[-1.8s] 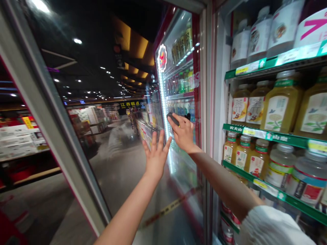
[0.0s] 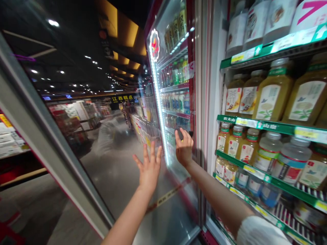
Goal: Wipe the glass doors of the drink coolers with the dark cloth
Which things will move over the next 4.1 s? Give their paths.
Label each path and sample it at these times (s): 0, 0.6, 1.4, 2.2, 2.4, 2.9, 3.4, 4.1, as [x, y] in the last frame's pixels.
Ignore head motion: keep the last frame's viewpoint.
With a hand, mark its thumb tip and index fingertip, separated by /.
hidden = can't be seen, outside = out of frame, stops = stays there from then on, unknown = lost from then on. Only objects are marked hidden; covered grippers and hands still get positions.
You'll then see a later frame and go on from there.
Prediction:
dark cloth: [180, 134] [198, 131] [198, 144] [173, 150] [174, 140] [164, 149] [147, 156] [122, 177]
glass cooler door with yellow sticker strip: [125, 112] [140, 112] [142, 115] [131, 115] [132, 117] [132, 123] [137, 124] [138, 132]
left hand: [154, 161]/[162, 147] [152, 161]/[163, 146] [151, 166]/[163, 148] [148, 171]/[159, 156] [123, 189]/[136, 172] [107, 202]/[118, 182] [101, 218]/[111, 190] [90, 220]/[99, 194]
right hand: [180, 140]/[175, 130] [194, 136]/[193, 127] [195, 148]/[193, 138] [172, 156]/[163, 149] [171, 149]/[166, 138] [160, 159]/[154, 149] [141, 166]/[134, 156] [121, 187]/[107, 183]

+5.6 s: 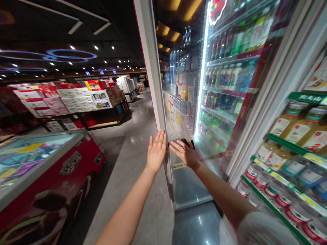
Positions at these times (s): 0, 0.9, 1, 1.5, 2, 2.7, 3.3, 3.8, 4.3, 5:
dark cloth: [182, 144] [190, 145] [190, 140] [204, 135] [220, 131] [232, 138] [242, 134] [239, 138] [231, 144] [231, 145]
glass cooler door with yellow sticker strip: [202, 92] [200, 86] [200, 88] [199, 89] [196, 87] [196, 84] [198, 86] [202, 94] [198, 98] [197, 102]
left hand: [163, 147]/[166, 134] [164, 149]/[165, 134] [164, 149]/[165, 133] [182, 153]/[193, 141] [183, 153]/[192, 142] [186, 152]/[190, 140] [188, 151]/[191, 138] stops
right hand: [176, 150]/[168, 146] [183, 149]/[175, 145] [183, 147]/[174, 144] [202, 142]/[194, 136] [217, 136]/[215, 128] [228, 141]/[231, 132] [239, 137]/[240, 128] [237, 141]/[240, 132] [228, 147]/[232, 137] [228, 149]/[232, 137]

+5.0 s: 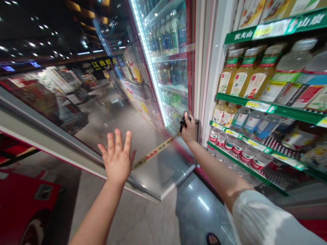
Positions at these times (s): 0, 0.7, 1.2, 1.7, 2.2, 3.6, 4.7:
dark cloth: [186, 122] [162, 138] [156, 136] [152, 145] [136, 151] [92, 147] [134, 153]
glass cooler door with yellow sticker strip: [115, 73] [116, 80] [111, 70] [119, 75] [125, 84] [121, 71] [120, 82]
left hand: [134, 149]/[129, 131] [134, 152]/[131, 133] [127, 160]/[127, 141] [112, 191]/[109, 170] [110, 194]/[109, 170] [109, 202]/[112, 179] [118, 196]/[112, 178]
right hand: [185, 126]/[185, 113] [161, 147]/[148, 140] [157, 146]/[143, 136] [150, 156]/[134, 148] [134, 161]/[114, 158] [100, 160]/[73, 164] [129, 166]/[117, 170]

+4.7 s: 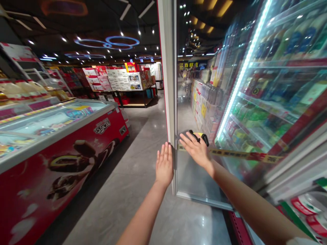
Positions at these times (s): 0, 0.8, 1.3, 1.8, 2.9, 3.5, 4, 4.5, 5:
dark cloth: [196, 138] [202, 148] [205, 148] [234, 151] [249, 158] [274, 155] [284, 153] [300, 152] [312, 147]
glass cooler door with yellow sticker strip: [227, 68] [242, 112] [257, 125] [275, 126] [273, 128] [274, 128] [264, 142] [265, 149] [268, 154]
left hand: [166, 161]/[170, 145] [173, 158]/[174, 153] [174, 162]/[175, 154] [176, 171]/[178, 169] [220, 176]/[231, 167] [224, 178]/[239, 174] [225, 178]/[243, 178] [228, 181]/[246, 181] [230, 182]/[249, 184]
right hand: [186, 146]/[176, 142] [187, 156]/[179, 151] [196, 155]/[188, 147] [222, 157]/[224, 147] [241, 163]/[238, 150] [264, 161]/[264, 149] [269, 159]/[273, 146] [284, 157]/[293, 144] [294, 152]/[305, 138]

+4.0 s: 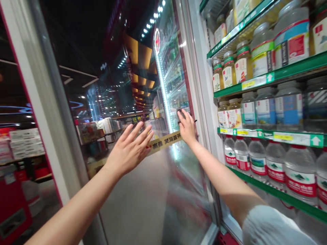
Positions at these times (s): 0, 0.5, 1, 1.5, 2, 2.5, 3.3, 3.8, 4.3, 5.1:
dark cloth: [183, 114] [193, 112] [195, 108] [199, 113] [197, 118] [186, 127] [177, 132] [165, 140] [150, 146] [141, 158]
glass cooler door with yellow sticker strip: [125, 75] [127, 78] [128, 78] [129, 82] [125, 83] [124, 83] [126, 81] [127, 75] [131, 77] [131, 87]
left hand: [149, 148]/[157, 133] [151, 147]/[159, 134] [151, 146]/[160, 133] [152, 146]/[162, 133] [151, 147]/[161, 134] [152, 148]/[160, 135] [151, 149]/[158, 137] [145, 148]/[151, 140] [116, 194]/[127, 176] [113, 198]/[124, 180]
right hand: [182, 125]/[177, 113] [190, 121]/[187, 110] [192, 116]/[190, 105] [196, 119]/[194, 110] [196, 126]/[194, 116] [182, 134]/[180, 124] [175, 141]/[172, 130] [164, 150]/[157, 140] [151, 157]/[140, 147] [142, 171]/[129, 164]

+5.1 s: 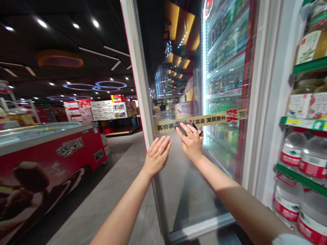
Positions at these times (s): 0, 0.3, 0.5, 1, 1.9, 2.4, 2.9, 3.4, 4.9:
dark cloth: [186, 128] [180, 137] [173, 129] [175, 137] [175, 143] [188, 135] [184, 146] [196, 147] [237, 124]
glass cooler door with yellow sticker strip: [192, 51] [193, 53] [195, 53] [195, 61] [199, 53] [201, 55] [201, 59] [200, 63] [207, 65]
left hand: [164, 152]/[174, 141] [154, 160]/[159, 146] [153, 160]/[156, 147] [154, 162]/[156, 147] [156, 165]/[158, 151] [158, 162]/[162, 148] [164, 163]/[166, 149] [184, 161]/[185, 145] [221, 159]/[226, 143]
right hand: [186, 139]/[176, 130] [177, 145]/[164, 140] [168, 137]/[156, 129] [167, 144]/[156, 138] [164, 150]/[156, 148] [182, 145]/[173, 133] [180, 154]/[169, 149] [192, 157]/[182, 149] [232, 135]/[233, 121]

